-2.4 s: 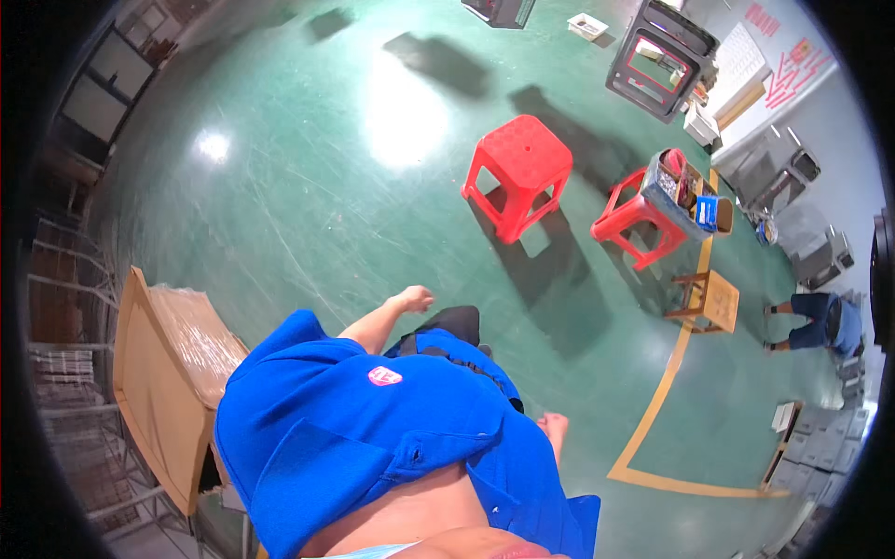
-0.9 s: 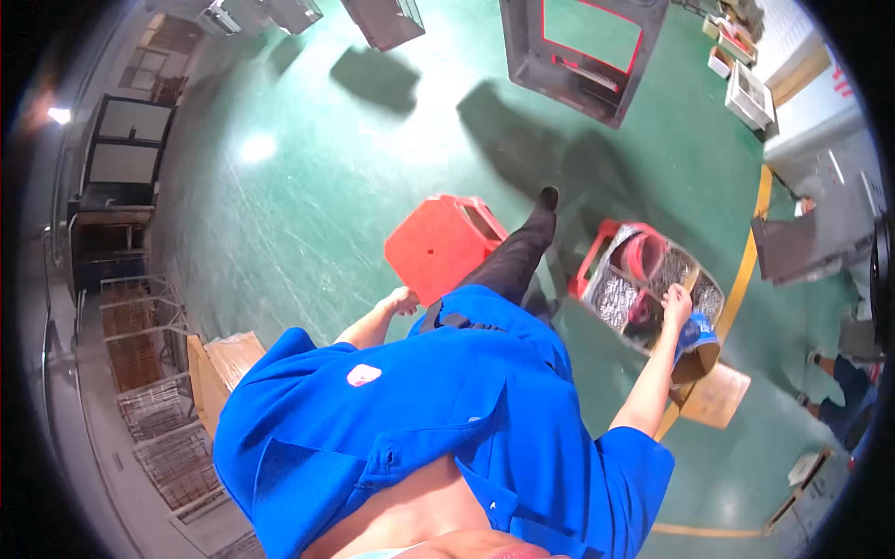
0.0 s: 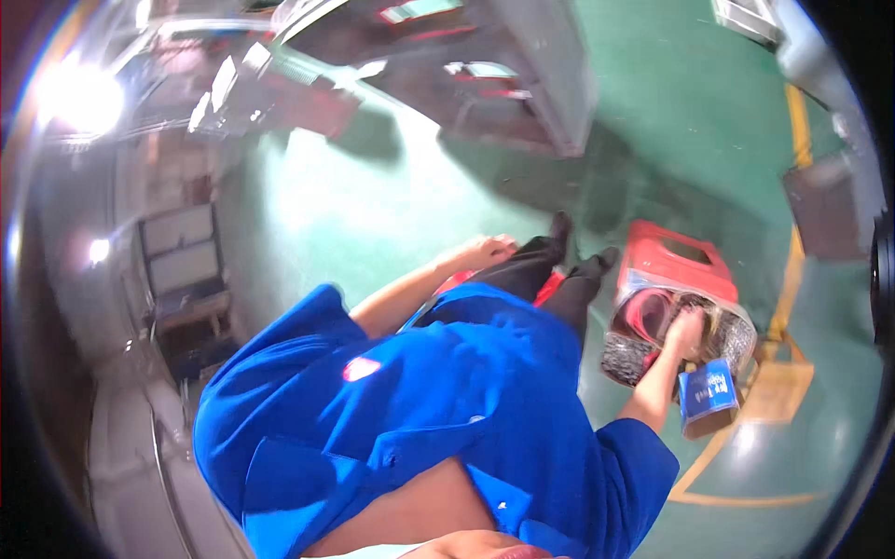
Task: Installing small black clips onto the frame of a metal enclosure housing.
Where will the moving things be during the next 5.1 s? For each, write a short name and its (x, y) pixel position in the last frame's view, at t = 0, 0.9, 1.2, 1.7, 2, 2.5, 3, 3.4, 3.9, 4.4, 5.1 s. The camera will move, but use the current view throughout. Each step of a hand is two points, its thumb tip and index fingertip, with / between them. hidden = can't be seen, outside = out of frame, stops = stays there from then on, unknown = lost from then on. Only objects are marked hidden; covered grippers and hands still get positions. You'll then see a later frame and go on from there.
gray metal housing with red trim: (832, 196) (832, 196) (832, 196) (832, 196) (832, 196) (832, 196) (832, 196) (832, 196) (819, 147) (805, 129) (773, 188)
handful of small black clips: hidden hidden hidden (697, 351) (666, 315) (642, 287) (602, 247) (548, 232) (531, 240) (540, 236) (516, 184)
left hand: (503, 258)/(505, 255) (720, 311)/(723, 353) (731, 348)/(738, 374) (719, 347)/(720, 359) (693, 312)/(689, 321) (670, 274)/(661, 289) (628, 229)/(636, 242) (566, 209)/(582, 209) (551, 213)/(567, 212) (558, 214)/(574, 216) (540, 164)/(542, 178)
right hand: (687, 306)/(692, 311) (696, 319)/(700, 321) (705, 351)/(713, 357) (709, 384)/(713, 383) (714, 384)/(718, 379) (707, 349)/(709, 350) (722, 326)/(720, 324) (775, 294)/(779, 289) (770, 238)/(774, 235) (729, 199)/(731, 195) (612, 243)/(610, 246)

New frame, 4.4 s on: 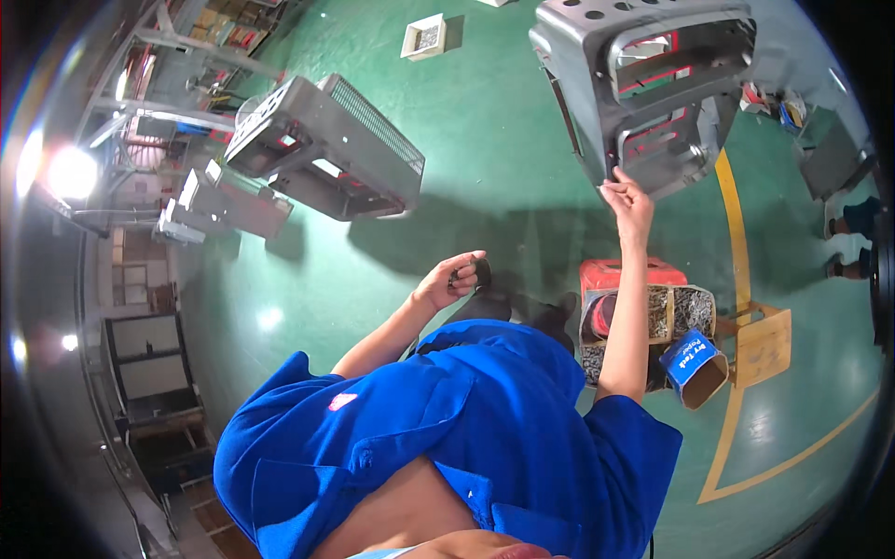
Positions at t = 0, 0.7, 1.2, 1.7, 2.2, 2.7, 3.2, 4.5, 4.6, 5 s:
gray metal housing with red trim: (650, 95) (646, 161) (646, 161) (607, 177) (586, 151) (576, 134) (574, 137) (514, 150) (512, 148) (504, 136)
handful of small black clips: (457, 278) (434, 246) (519, 255) (546, 250) (520, 233) (519, 212) (530, 209) (480, 224) (478, 223) (473, 214)
left hand: (467, 256)/(481, 254) (450, 225)/(453, 236) (540, 245)/(546, 254) (567, 242)/(572, 249) (537, 220)/(546, 226) (533, 196)/(544, 199) (541, 190)/(555, 187) (490, 205)/(505, 207) (489, 204)/(504, 207) (484, 195)/(500, 199)
right hand: (606, 188)/(608, 185) (540, 284)/(539, 287) (534, 306)/(535, 305) (544, 306)/(545, 306) (533, 305)/(536, 302) (543, 309)/(541, 311) (571, 322)/(571, 322) (566, 321)/(565, 320) (565, 321)/(564, 320) (555, 316)/(554, 316)

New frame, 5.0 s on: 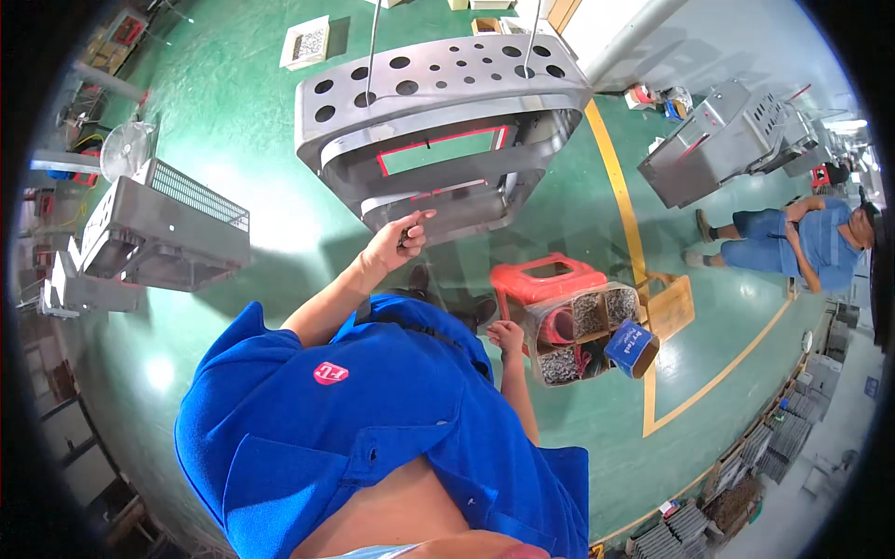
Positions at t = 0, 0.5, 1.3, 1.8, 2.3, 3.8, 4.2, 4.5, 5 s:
gray metal housing with red trim: (441, 140) (445, 142) (425, 161) (388, 161) (385, 168) (377, 190) (360, 184) (350, 179) (338, 177)
handful of small black clips: (404, 238) (421, 225) (429, 236) (424, 232) (424, 227) (427, 280) (413, 252) (397, 254) (382, 255)
left hand: (417, 213)/(434, 214) (439, 202)/(456, 207) (445, 215)/(462, 216) (432, 205)/(435, 210) (430, 207)/(441, 199) (438, 256)/(443, 270) (421, 235)/(437, 244) (405, 236)/(412, 243) (388, 239)/(397, 245)
right hand: (494, 323)/(492, 323) (485, 330)/(484, 331) (486, 332)/(488, 330) (508, 217)/(512, 213) (501, 151)/(507, 150) (443, 273)/(447, 269) (464, 213)/(466, 216) (445, 195)/(446, 193) (437, 179)/(439, 179)

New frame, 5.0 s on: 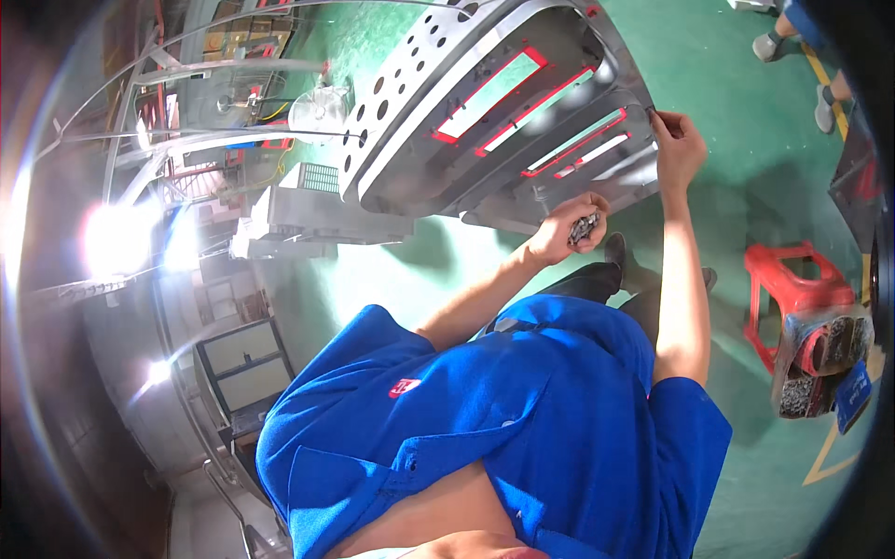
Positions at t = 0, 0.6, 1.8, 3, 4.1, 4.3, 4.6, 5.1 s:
red plastic stool: (683, 375) (683, 375) (683, 375) (683, 375) (713, 329) (728, 282) (727, 298) (727, 298)
gray metal housing with red trim: (503, 119) (497, 122) (491, 125) (491, 139) (480, 174) stops
gray metal housing with red trim: (857, 182) (857, 182) (857, 182) (857, 182) (857, 182) (857, 182) (857, 182) (815, 199)
handful of small black clips: (583, 228) (572, 213) hidden (584, 147) (764, 248) (756, 245) hidden hidden
left hand: (592, 204)/(604, 213) (585, 194)/(597, 211) (604, 131)/(615, 132) (593, 131)/(603, 131) (780, 237)/(766, 251) (775, 227)/(758, 245) (775, 239)/(759, 258) (767, 232)/(768, 214)
right hand: (654, 114)/(657, 114) (636, 81)/(640, 81) (658, 143)/(658, 143) (660, 140)/(669, 144) (691, 303)/(693, 304) (766, 279)/(765, 277) (771, 254)/(771, 252) (780, 244)/(780, 242)

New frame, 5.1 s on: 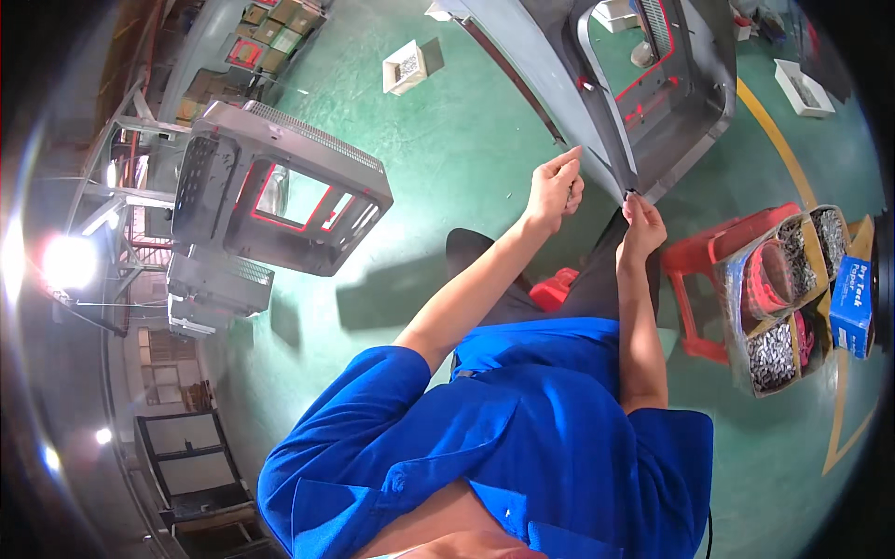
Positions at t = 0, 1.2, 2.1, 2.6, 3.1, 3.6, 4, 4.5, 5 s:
gray metal housing with red trim: (622, 81) (581, 18) (537, 31) (537, 31) (537, 31) (537, 31) (537, 31) (524, 31) (529, 23)
handful of small black clips: hidden hidden hidden (548, 204) (532, 206) (530, 203) (510, 191) (486, 178) (513, 176)
left hand: (576, 163)/(580, 150) (580, 142)/(585, 135) (572, 177)/(590, 197) (528, 175)/(551, 181) (517, 173)/(527, 181) (502, 173)/(527, 181) (486, 170)/(517, 182) (450, 168)/(483, 177) (477, 160)/(510, 172)
right hand: (633, 196)/(634, 195) (618, 163)/(617, 170) (582, 206)/(584, 202) (536, 190)/(536, 185) (514, 187)/(506, 182) (515, 179)/(520, 169) (524, 166)/(512, 158) (466, 46)/(464, 37) (478, 34)/(478, 25)

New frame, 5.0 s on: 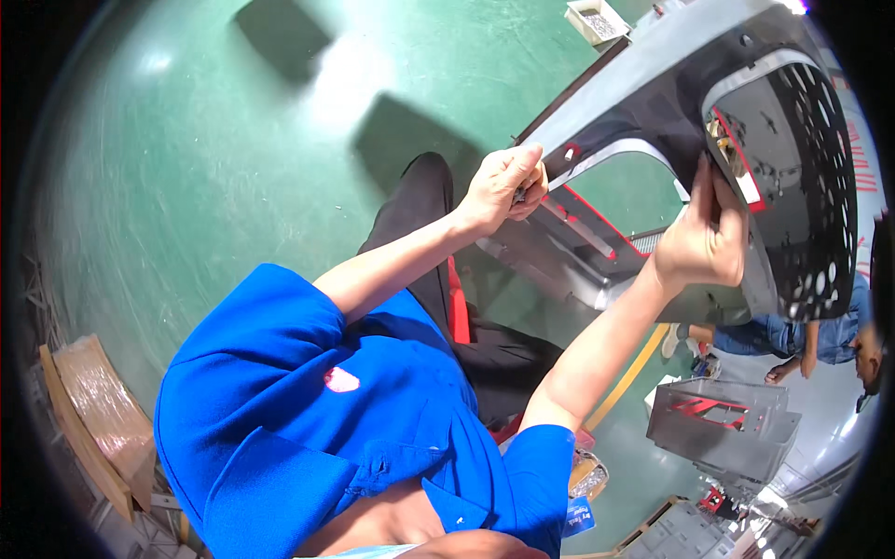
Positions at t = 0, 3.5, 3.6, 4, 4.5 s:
gray metal housing with red trim: (685, 175) (630, 169) (641, 171) (640, 162) (613, 164)
left hand: (530, 144)/(523, 185) (555, 278)/(563, 258) (557, 284)/(567, 263) (570, 269)/(570, 257) (576, 301)/(571, 323)

